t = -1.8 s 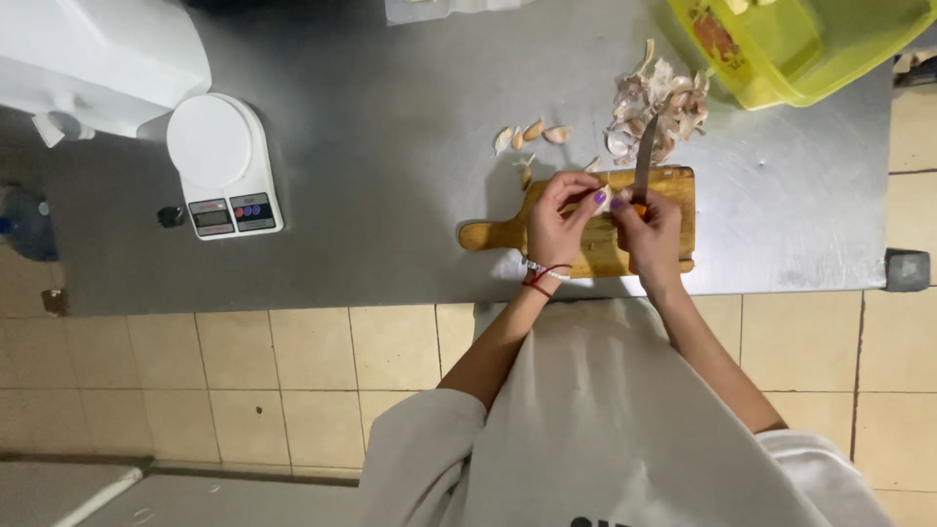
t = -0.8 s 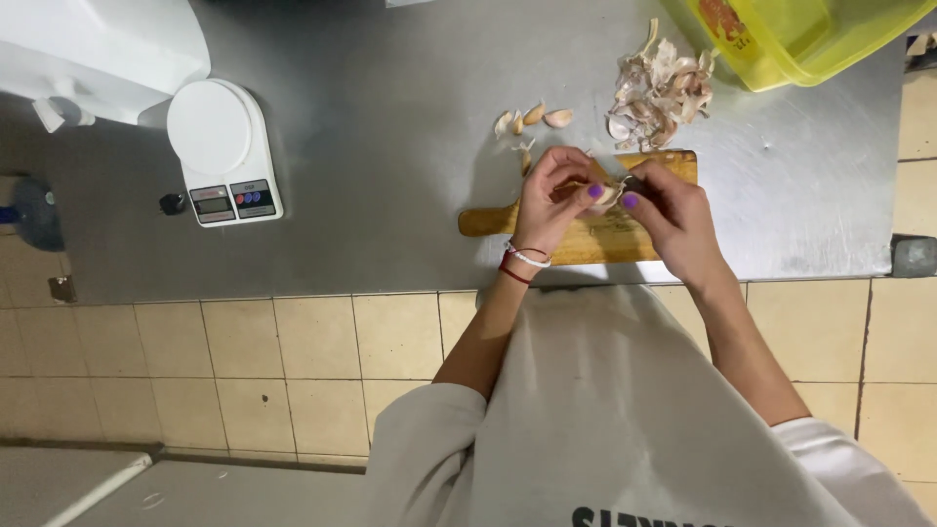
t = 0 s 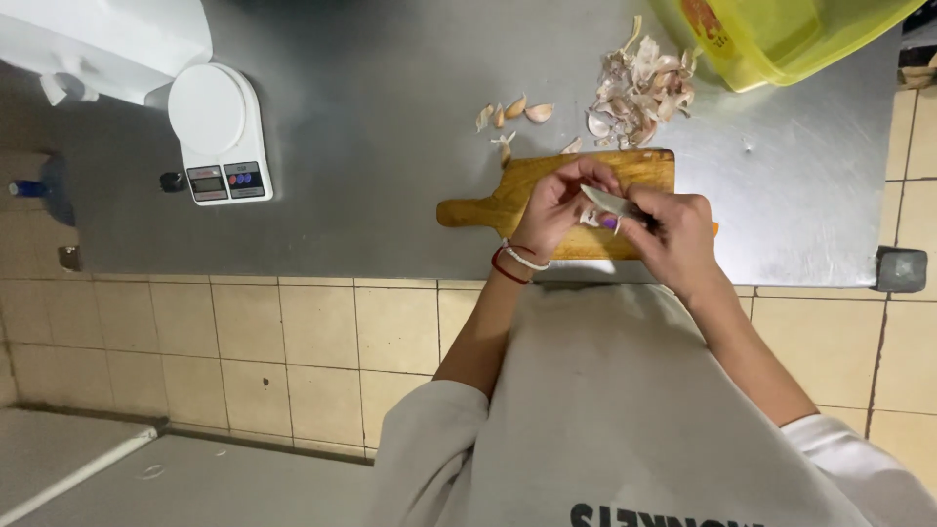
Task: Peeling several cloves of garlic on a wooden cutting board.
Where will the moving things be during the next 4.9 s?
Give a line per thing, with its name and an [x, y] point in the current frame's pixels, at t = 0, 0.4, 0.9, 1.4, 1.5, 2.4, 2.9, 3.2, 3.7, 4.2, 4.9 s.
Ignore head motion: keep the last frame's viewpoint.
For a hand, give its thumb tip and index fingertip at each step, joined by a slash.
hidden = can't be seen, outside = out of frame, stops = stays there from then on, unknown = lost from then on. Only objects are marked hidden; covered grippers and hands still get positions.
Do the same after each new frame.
knife with orange handle: [644, 218] [657, 216] [680, 181] [683, 136] [678, 129] [640, 171] [638, 175] [635, 180] [632, 202] [685, 151] [639, 162]
large garlic clove: [600, 206] [614, 185] [553, 155] [562, 153] [566, 151] [591, 175] [592, 180] [590, 184] [588, 163] [563, 153] [583, 158]
left hand: [598, 199]/[610, 188] [608, 184]/[614, 162] [536, 146]/[542, 125] [548, 148]/[548, 138] [549, 147]/[550, 140] [570, 152]/[591, 160] [573, 153]/[592, 167] [575, 154]/[591, 166] [578, 159]/[582, 133] [549, 147]/[546, 124] [571, 147]/[571, 132]
right hand: [618, 221]/[633, 212] [616, 213]/[635, 204] [647, 159]/[652, 170] [655, 116]/[667, 122] [672, 114]/[661, 122] [593, 182]/[629, 172] [592, 190]/[630, 178] [596, 188]/[621, 185] [578, 215]/[608, 207] [661, 127]/[663, 138] [604, 156]/[598, 151]

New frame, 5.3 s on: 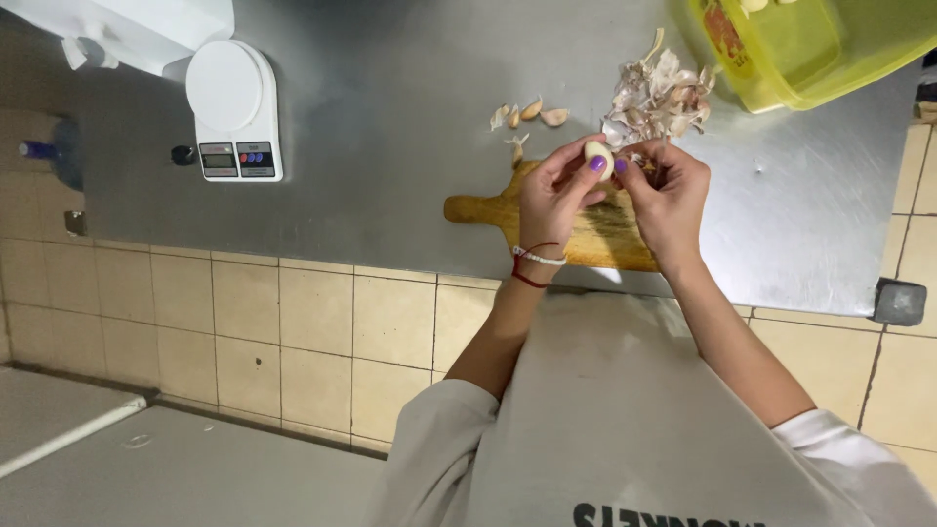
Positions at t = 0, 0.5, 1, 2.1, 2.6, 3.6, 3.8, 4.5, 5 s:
knife with orange handle: [651, 170] [652, 175] [667, 172] [687, 181] [687, 185] [692, 203] [732, 138] [667, 166] [671, 168]
large garlic clove: [599, 160] [598, 163] [612, 161] [618, 173] [626, 177] [600, 153] [597, 154] [612, 157] [622, 158]
left hand: [597, 160]/[601, 136] [589, 155]/[602, 142] [604, 165]/[616, 142] [606, 179]/[623, 151] [613, 183]/[636, 160] [578, 151]/[595, 134] [579, 154]/[593, 136] [589, 155]/[606, 135] [598, 160]/[616, 138]
right hand: [622, 162]/[622, 160] [624, 181]/[622, 166] [636, 172]/[638, 172] [638, 185]/[658, 180] [625, 187]/[654, 179] [624, 214]/[662, 216] [696, 117]/[710, 134] [621, 166]/[646, 158] [625, 155]/[649, 151]

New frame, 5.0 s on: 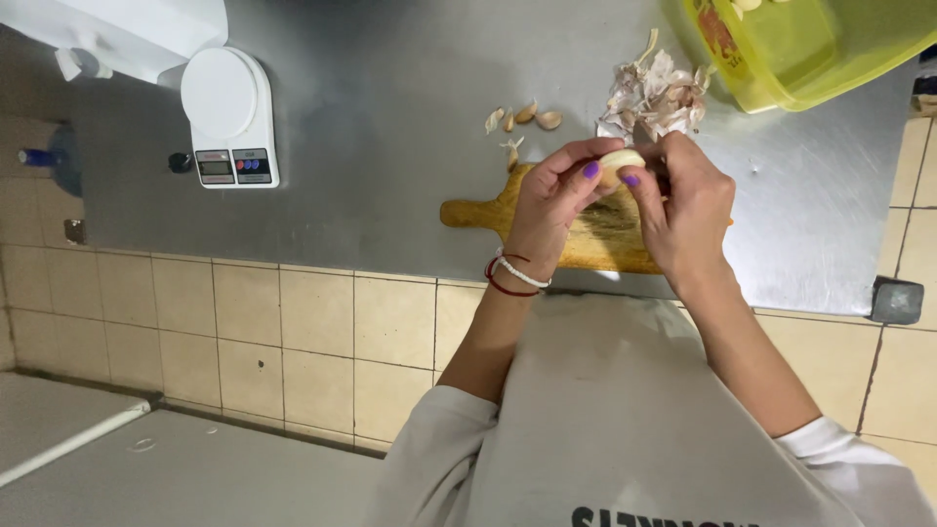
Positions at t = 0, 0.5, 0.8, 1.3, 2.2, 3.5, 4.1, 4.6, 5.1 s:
knife with orange handle: [668, 176] [668, 177] [666, 180] [680, 194] [686, 173] [593, 208] [529, 221] stops
large garlic clove: [619, 165] [616, 168] [621, 165] [607, 162] [590, 179] hidden hidden hidden hidden
pinkish garlic clove: [548, 119] [548, 119] [548, 119] [548, 119] [548, 119] [539, 105] [499, 197] stops
left hand: [595, 167]/[612, 146] [596, 169]/[614, 153] [597, 168]/[614, 147] [581, 153]/[607, 138] [590, 189]/[589, 155] [548, 116]/[548, 104] [511, 210]/[507, 199] stops
right hand: [622, 163]/[646, 159] [621, 165]/[645, 164] [629, 172]/[638, 178] [630, 196]/[662, 200] [654, 153]/[661, 144] [595, 219]/[594, 185] [545, 245]/[522, 194] [540, 250]/[519, 198] [540, 252]/[522, 199]

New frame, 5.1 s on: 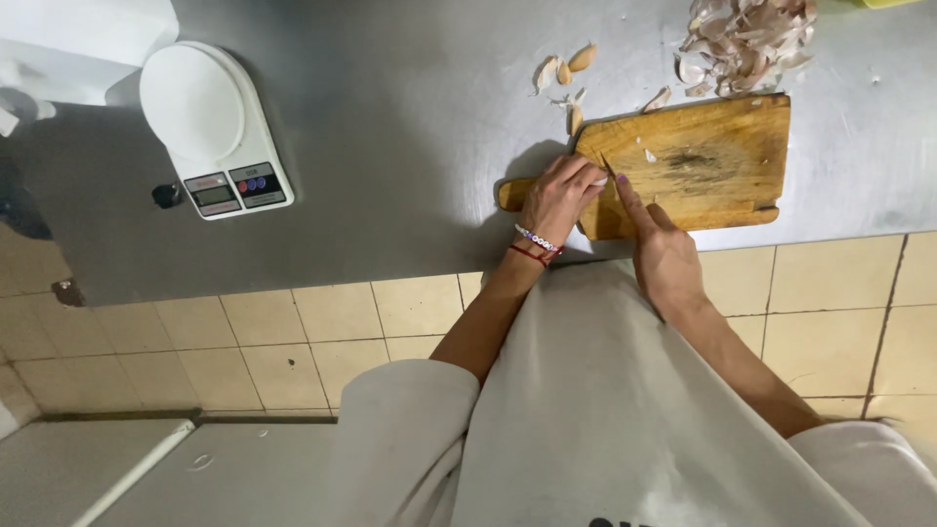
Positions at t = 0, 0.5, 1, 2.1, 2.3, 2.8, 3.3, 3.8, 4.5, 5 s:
knife with orange handle: [630, 202] [624, 201] [625, 196] [627, 207] [623, 208] [645, 210] [670, 181] [706, 191] [755, 191] [727, 195]
pinkish garlic clove: [599, 180] [595, 181] [594, 175] [599, 160] [594, 146] [593, 148] [634, 154] [649, 175] [676, 196] [661, 179]
left hand: [597, 189]/[597, 179] [597, 183]/[596, 175] [595, 187]/[595, 176] [595, 156]/[592, 148] [587, 148]/[589, 137] [582, 147]/[586, 134] [619, 156]/[630, 140] [650, 188]/[650, 160] [669, 209]/[679, 174] [638, 171]/[647, 157]
right hand: [650, 233]/[624, 176] [643, 225]/[619, 174] [644, 227]/[620, 171] [642, 229]/[616, 169] [644, 238]/[615, 169] [648, 218]/[650, 160] [644, 176]/[638, 187] [666, 192]/[676, 211] [701, 193]/[703, 201] [735, 186]/[733, 170]

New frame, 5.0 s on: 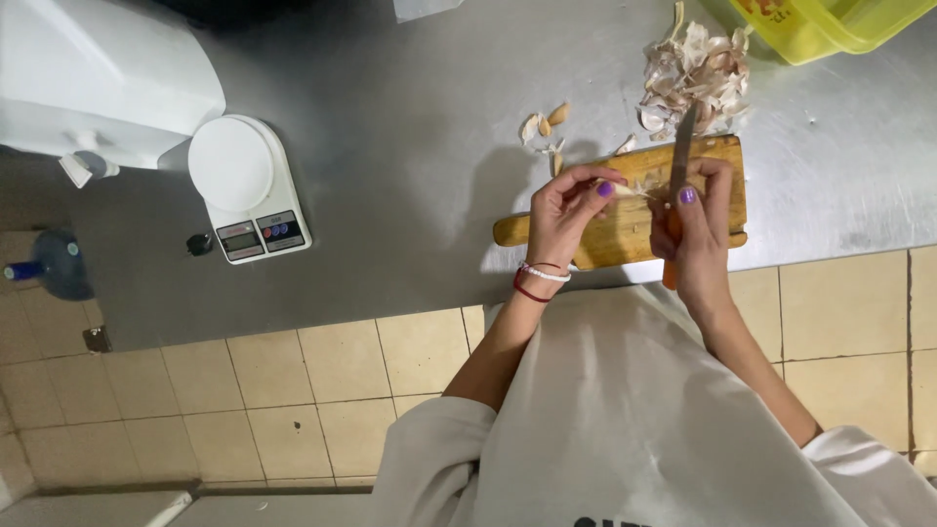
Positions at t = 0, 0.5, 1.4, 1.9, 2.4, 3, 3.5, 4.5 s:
knife with orange handle: [676, 198] [667, 204] [661, 226] [678, 227] [641, 194] [677, 193] [662, 199] [748, 131]
pinkish garlic clove: [622, 189] [627, 194] [615, 209] [615, 215] [592, 182] [595, 200] [602, 209] [585, 173]
left hand: [605, 186]/[612, 176] [611, 187]/[617, 178] [608, 187]/[601, 198] [615, 201]/[621, 204] [586, 184]/[600, 150] [595, 210]/[593, 118] [614, 220]/[628, 183] [594, 191]/[593, 151]
right hand: [682, 189]/[678, 177] [628, 204]/[659, 212] [617, 224]/[647, 232] [635, 235]/[647, 238] [636, 180]/[630, 176] [611, 203]/[644, 194] [625, 212]/[641, 207] [727, 97]/[729, 128]

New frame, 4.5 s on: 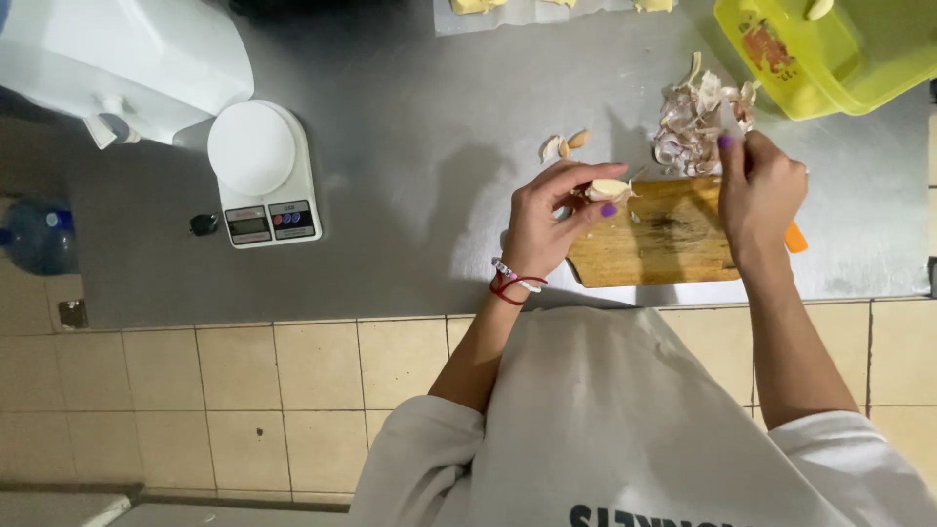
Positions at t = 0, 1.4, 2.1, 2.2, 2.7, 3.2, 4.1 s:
knife with orange handle: [756, 173] [681, 203] [677, 189] [675, 191] [675, 200] [671, 200] [742, 162]
pinkish garlic clove: [609, 189] [628, 202] [630, 192] [630, 190] [636, 196] [628, 200] [614, 172]
left hand: [616, 207]/[619, 169] [621, 214]/[627, 182] [618, 209]/[624, 178] [621, 208]/[627, 176] [622, 210]/[629, 178] [625, 208]/[627, 180] [600, 178]/[617, 139]
right hand: [739, 139]/[737, 169] [646, 196]/[665, 211] [625, 204]/[664, 198] [626, 202]/[660, 200] [628, 196]/[656, 199] [632, 194]/[652, 210] [721, 145]/[736, 176]

